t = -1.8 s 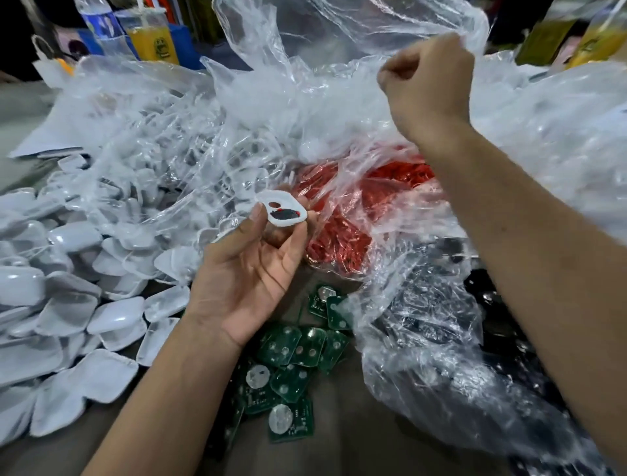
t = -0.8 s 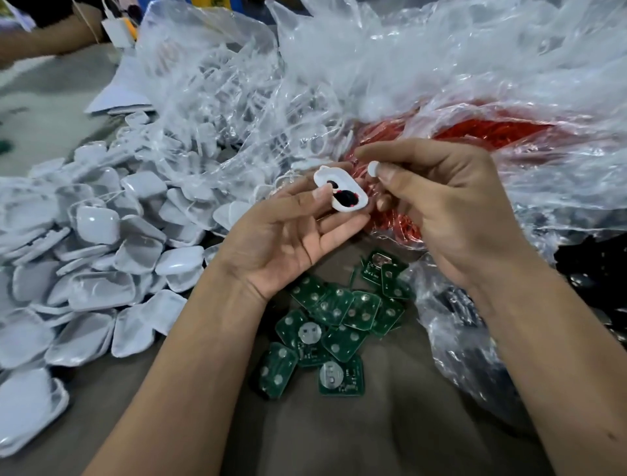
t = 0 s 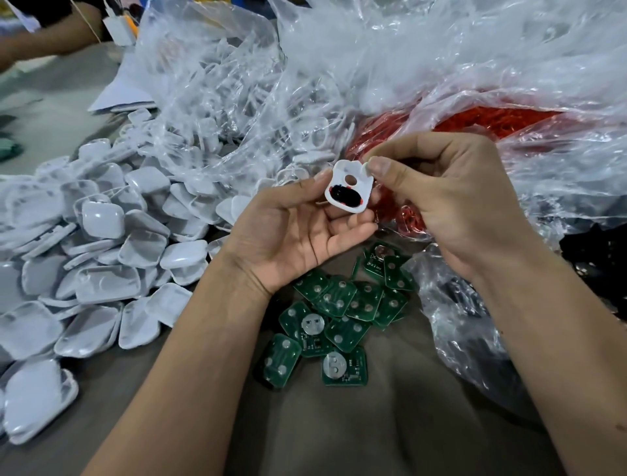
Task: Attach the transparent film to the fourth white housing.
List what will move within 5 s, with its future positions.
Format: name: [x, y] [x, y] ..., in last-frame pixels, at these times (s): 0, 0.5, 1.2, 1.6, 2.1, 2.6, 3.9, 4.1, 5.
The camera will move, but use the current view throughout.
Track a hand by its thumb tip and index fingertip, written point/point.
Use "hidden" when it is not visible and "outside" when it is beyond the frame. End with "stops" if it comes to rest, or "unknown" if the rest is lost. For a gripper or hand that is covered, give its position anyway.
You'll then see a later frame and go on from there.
white plastic housing with loop: [350, 185] [349, 193] [351, 193] [352, 193] [354, 195] [354, 196] [357, 203] [360, 195] [349, 181]
small white button: [367, 168] [356, 185] [357, 183] [357, 183] [358, 183] hidden hidden [364, 185] hidden
left hand: [336, 180]/[369, 176] [337, 181]/[371, 183] [342, 182]/[370, 185] [345, 180]/[372, 187] [346, 179]/[374, 186] [346, 181]/[374, 188] [346, 181]/[375, 201] [348, 180]/[375, 190] [332, 161]/[362, 168]
right hand: [371, 166]/[371, 161] [357, 177]/[362, 174] [362, 178]/[364, 180] [360, 179]/[362, 178] [359, 177]/[361, 178] [356, 185]/[368, 176] [364, 200]/[371, 192] [379, 165]/[381, 170] [364, 148]/[355, 164]

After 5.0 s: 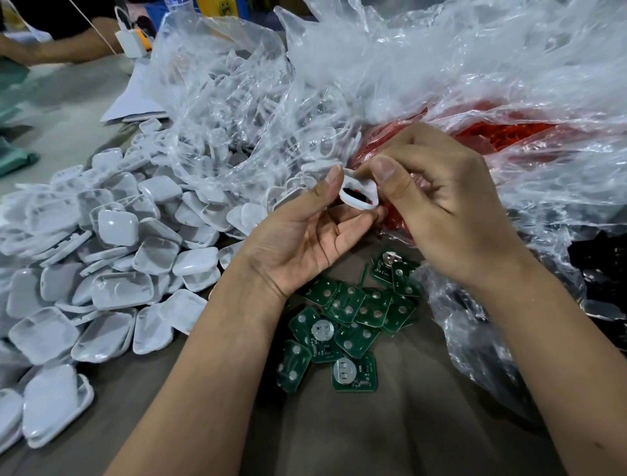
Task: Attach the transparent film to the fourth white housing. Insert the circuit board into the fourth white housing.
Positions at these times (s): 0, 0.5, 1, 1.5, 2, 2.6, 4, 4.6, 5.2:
white plastic housing with loop: [359, 190] [351, 170] [355, 171] [341, 164] [351, 176] [349, 182] [352, 175] [296, 145] [312, 159]
translucent film insert: hidden hidden hidden [377, 154] [381, 154] [345, 175] [352, 172] [296, 145] [312, 158]
green circuit board: [321, 291] [321, 291] [321, 291] [321, 291] [321, 291] [321, 291] [321, 291] [321, 291] [410, 187]
left hand: [342, 171]/[371, 177] [343, 156]/[372, 159] [347, 158]/[378, 157] [324, 156]/[349, 155] [358, 189]/[354, 154] [352, 197]/[357, 166] [343, 167]/[370, 169] [291, 151]/[319, 123] [321, 180]/[320, 140]
right hand: [373, 159]/[363, 173] [413, 66]/[401, 66] [407, 63]/[403, 58] [393, 166]/[389, 153] [395, 156]/[407, 151] [377, 175]/[371, 171] [395, 182]/[363, 174] [314, 262]/[332, 262] [389, 191]/[421, 183]

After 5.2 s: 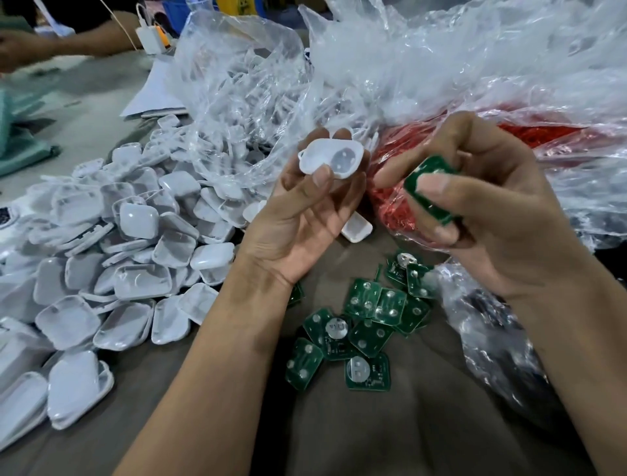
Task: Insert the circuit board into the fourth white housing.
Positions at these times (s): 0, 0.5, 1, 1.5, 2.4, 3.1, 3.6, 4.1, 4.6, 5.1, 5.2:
white plastic housing with loop: [332, 158] [368, 179] [374, 183] [381, 188] [384, 218] [363, 242] [362, 251] stops
translucent film insert: [333, 157] [368, 178] [374, 182] [378, 187] [384, 217] [364, 244] [363, 251] stops
green circuit board: [433, 188] [430, 154] [417, 157] [407, 175] [424, 168] [411, 179] [386, 186] [387, 190] [389, 186] [408, 170] [408, 171]
left hand: [342, 180]/[340, 139] [375, 208]/[361, 164] [386, 208]/[366, 173] [406, 201]/[362, 178] [398, 240]/[370, 190] [383, 225]/[364, 201] [387, 199]/[385, 215] [379, 200]/[376, 218] [382, 197]/[379, 217] [370, 286]/[353, 287] [364, 231]/[355, 270]
right hand: [411, 192]/[443, 184] [438, 156]/[442, 140] [417, 155]/[421, 146] [417, 163]/[424, 162] [440, 149]/[439, 151] [420, 165]/[421, 165] [398, 171]/[393, 193] [402, 180]/[389, 191] [403, 175]/[388, 187] [420, 164]/[417, 176] [417, 165]/[422, 180]

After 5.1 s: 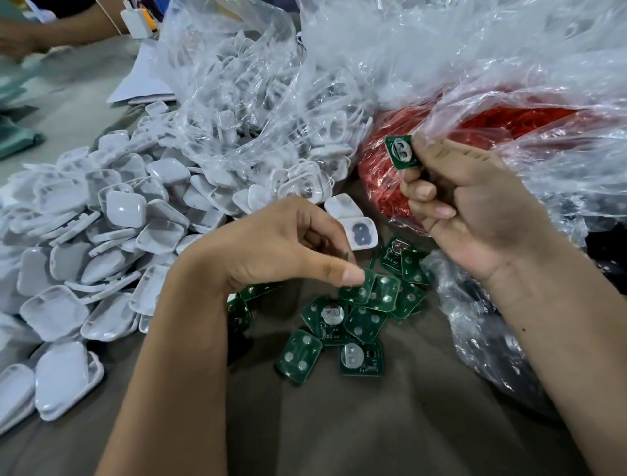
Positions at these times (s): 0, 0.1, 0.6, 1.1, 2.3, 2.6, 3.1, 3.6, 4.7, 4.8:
white plastic housing with loop: [358, 234] [358, 234] [358, 234] [364, 217] [364, 211] [363, 208] [371, 202] [375, 171] [367, 169] [360, 170]
translucent film insert: [358, 234] [358, 234] [358, 234] [364, 217] hidden hidden hidden hidden hidden hidden
green circuit board: [403, 151] [403, 152] [378, 188] [372, 200] [368, 208] [367, 205] [372, 202] [375, 173] [369, 170] [361, 174]
left hand: [364, 271]/[347, 274] [358, 216]/[349, 256] [350, 270]/[345, 219] [371, 233]/[351, 210] [378, 223]/[363, 207] [374, 223]/[359, 203] [377, 222]/[369, 197] [378, 187]/[371, 175] [370, 175]/[365, 176] [362, 174]/[353, 176]
right hand: [414, 146]/[411, 159] [412, 148]/[416, 162] [385, 179]/[386, 176] [377, 187]/[383, 186] [372, 189]/[375, 184] [369, 186]/[373, 178] [372, 187]/[388, 175] [385, 169]/[400, 173] [413, 131]/[412, 172] [366, 156]/[384, 158]

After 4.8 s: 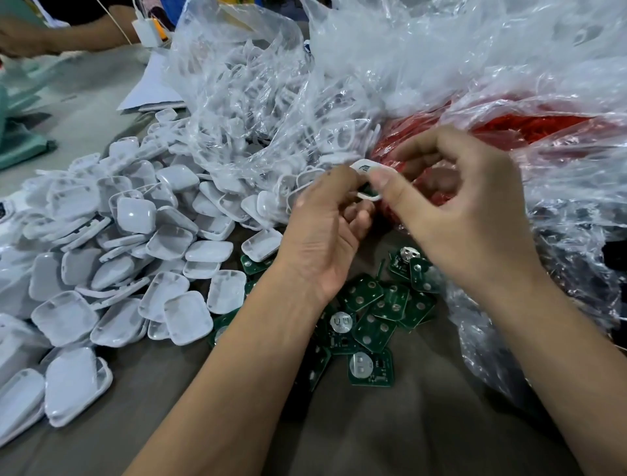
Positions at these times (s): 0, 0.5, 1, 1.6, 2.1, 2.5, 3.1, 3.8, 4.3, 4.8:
white plastic housing with loop: [370, 180] [370, 184] [374, 193] [387, 176] [389, 158] [383, 154] [377, 161] [263, 91] [251, 99] [323, 134]
green circuit board: [369, 183] [374, 185] [377, 193] [389, 176] [389, 157] [385, 154] [379, 159] [258, 86] [248, 94] [322, 132]
white back cover: [262, 244] [262, 244] [262, 244] [262, 244] [262, 244] [262, 244] [262, 244] [299, 226] [329, 210] [370, 195]
left hand: [370, 181]/[361, 184] [370, 183]/[356, 187] [377, 194]/[359, 197] [388, 180]/[381, 165] [381, 178]/[386, 163] [373, 174]/[375, 175] [374, 173]/[384, 173] [244, 103]/[287, 87] [237, 112]/[278, 90] [320, 141]/[348, 118]
right hand: [375, 164]/[392, 166] [358, 208]/[373, 180] [364, 223]/[377, 194] [382, 186]/[388, 170] [390, 172]/[395, 145] [389, 164]/[396, 132] [395, 156]/[395, 151] [310, 247]/[296, 241] [333, 211]/[336, 212] [382, 199]/[369, 173]

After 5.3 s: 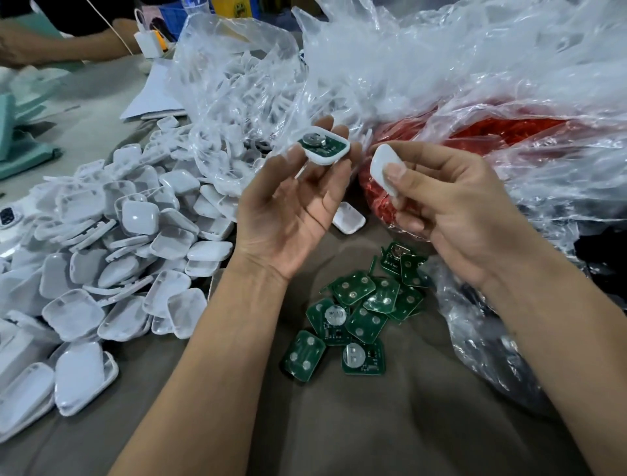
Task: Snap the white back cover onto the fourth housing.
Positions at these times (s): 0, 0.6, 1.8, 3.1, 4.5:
white plastic housing with loop: [323, 145] [363, 165] [377, 177] [391, 189] [381, 192]
green circuit board: [322, 144] [365, 165] [366, 178] hidden hidden
white back cover: [387, 169] [413, 135] [385, 165] [392, 181] [380, 186]
left hand: [316, 153]/[339, 131] [362, 189]/[362, 146] [385, 203]/[372, 162] [386, 199]/[385, 172] [372, 184]/[370, 181]
right hand: [391, 177]/[376, 161] [401, 157]/[409, 108] [399, 155]/[399, 142] [396, 184]/[407, 173] [389, 174]/[388, 166]

